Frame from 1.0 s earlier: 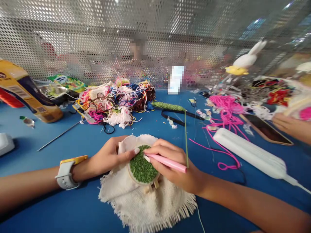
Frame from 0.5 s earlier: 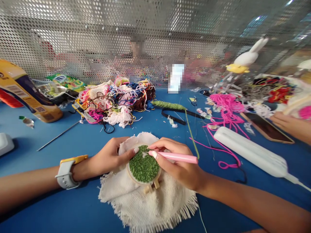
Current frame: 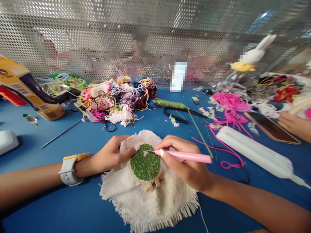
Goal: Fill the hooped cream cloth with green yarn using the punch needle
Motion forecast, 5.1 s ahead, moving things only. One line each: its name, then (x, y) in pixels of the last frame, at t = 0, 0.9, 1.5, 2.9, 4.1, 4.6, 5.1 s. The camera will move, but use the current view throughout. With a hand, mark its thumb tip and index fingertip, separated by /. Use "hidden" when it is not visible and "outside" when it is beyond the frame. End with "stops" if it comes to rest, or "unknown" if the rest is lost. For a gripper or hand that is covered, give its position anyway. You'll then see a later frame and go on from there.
pink punch needle: (183, 156) (177, 160) (166, 166) (187, 154) (191, 159) (188, 160) (166, 159)
embroidery hoop with cream cloth: (145, 164) (146, 169) (145, 168) (145, 169) stops
left hand: (141, 148)/(143, 145) (140, 152)/(142, 154) (138, 151)/(141, 152) (138, 152)/(141, 154) (137, 153)/(148, 147) stops
right hand: (162, 152)/(156, 154) (156, 155)/(155, 161) (153, 160)/(146, 160) (166, 149)/(168, 166) (165, 153)/(174, 167) (163, 154)/(170, 167) (145, 165)/(144, 163)

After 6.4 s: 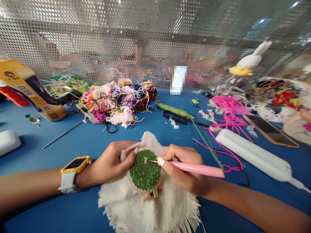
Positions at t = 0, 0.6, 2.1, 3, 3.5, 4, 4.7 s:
pink punch needle: (190, 168) (167, 174) (176, 177) (188, 162) (185, 162) (169, 178) (180, 167)
left hand: (137, 153)/(149, 149) (137, 153)/(148, 149) (138, 152)/(146, 150) (139, 153)/(148, 147) (138, 153)/(148, 146) (138, 158)/(148, 156) (139, 152)/(149, 150)
right hand: (163, 159)/(168, 169) (150, 166)/(149, 171) (153, 170)/(151, 174) (157, 165)/(160, 164) (155, 162)/(161, 167) (142, 166)/(158, 179) (155, 165)/(155, 168)

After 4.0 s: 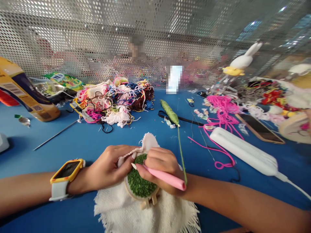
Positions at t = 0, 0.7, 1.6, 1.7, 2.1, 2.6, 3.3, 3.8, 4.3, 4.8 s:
pink punch needle: (164, 177) (175, 166) (180, 161) (180, 159) (181, 155) (174, 174) (180, 163) (166, 179) (183, 165) (165, 174)
left hand: (134, 158)/(144, 156) (135, 152)/(145, 149) (134, 153)/(142, 155) (134, 152)/(142, 152) (134, 153)/(144, 149) (133, 151)/(141, 151) (135, 153)/(142, 153) (134, 154)/(140, 154) (135, 154)/(145, 152) (135, 155)/(141, 157)
right hand: (138, 166)/(154, 179) (150, 165)/(150, 167) (154, 162)/(157, 167) (153, 161)/(158, 166) (154, 157)/(159, 164) (151, 167)/(144, 169) (155, 163)/(154, 166) (148, 171)/(138, 169) (157, 163)/(156, 166) (147, 169)/(139, 167)

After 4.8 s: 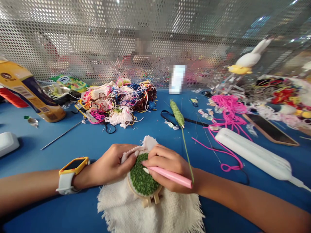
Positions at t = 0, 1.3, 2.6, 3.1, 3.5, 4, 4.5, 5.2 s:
pink punch needle: (169, 175) (172, 163) (176, 162) (175, 162) (175, 162) (175, 162) (178, 161) (191, 168)
embroidery hoop with cream cloth: (145, 176) (147, 162) (146, 168) stops
left hand: (138, 156)/(144, 157) (140, 151)/(143, 136) (139, 151)/(143, 129) (137, 153)/(141, 131) (136, 152)/(142, 137) (137, 153)/(144, 139) (139, 157)/(145, 141) (138, 157)/(145, 144)
right hand: (150, 169)/(142, 168) (152, 156)/(152, 157) (152, 158)/(151, 159) (152, 157)/(151, 159) (151, 158)/(151, 160) (151, 158)/(151, 160) (154, 157)/(151, 159) (162, 157)/(162, 164)

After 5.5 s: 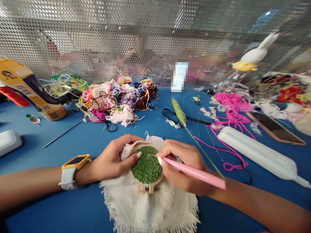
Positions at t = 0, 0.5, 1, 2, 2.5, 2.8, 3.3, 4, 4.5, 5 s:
pink punch needle: (192, 172) (172, 168) (196, 169) (171, 144) (169, 162) (171, 157) (174, 162) (188, 160) (185, 158) (187, 152)
left hand: (138, 155)/(146, 143) (139, 158)/(148, 146) (137, 155)/(146, 144) (138, 140)/(142, 138) (141, 150)/(146, 143) (142, 150)/(148, 141) (144, 154)/(148, 146) stops
right hand: (164, 158)/(163, 164) (153, 161)/(150, 164) (165, 158)/(167, 164) (148, 150)/(149, 149) (154, 157)/(145, 155) (154, 154)/(147, 144) (152, 157)/(150, 154) (160, 157)/(162, 157) (158, 154)/(155, 156) (160, 154)/(157, 156)

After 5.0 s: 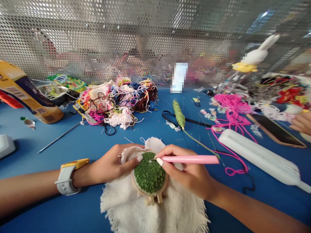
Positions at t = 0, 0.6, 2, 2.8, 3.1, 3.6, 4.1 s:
pink punch needle: (189, 159) (193, 156) (188, 159) (176, 170) (172, 169) (184, 168) (191, 168)
left hand: (142, 160)/(147, 151) (142, 159)/(148, 151) (142, 158)/(150, 151) (141, 160)/(143, 150) (144, 163)/(147, 160) (145, 162)/(148, 154) (144, 162)/(147, 153)
right hand: (160, 160)/(157, 162) (164, 157)/(160, 159) (161, 160)/(158, 163) (157, 167)/(154, 169) (154, 166)/(152, 170) (162, 166)/(162, 170) (165, 166)/(165, 171)

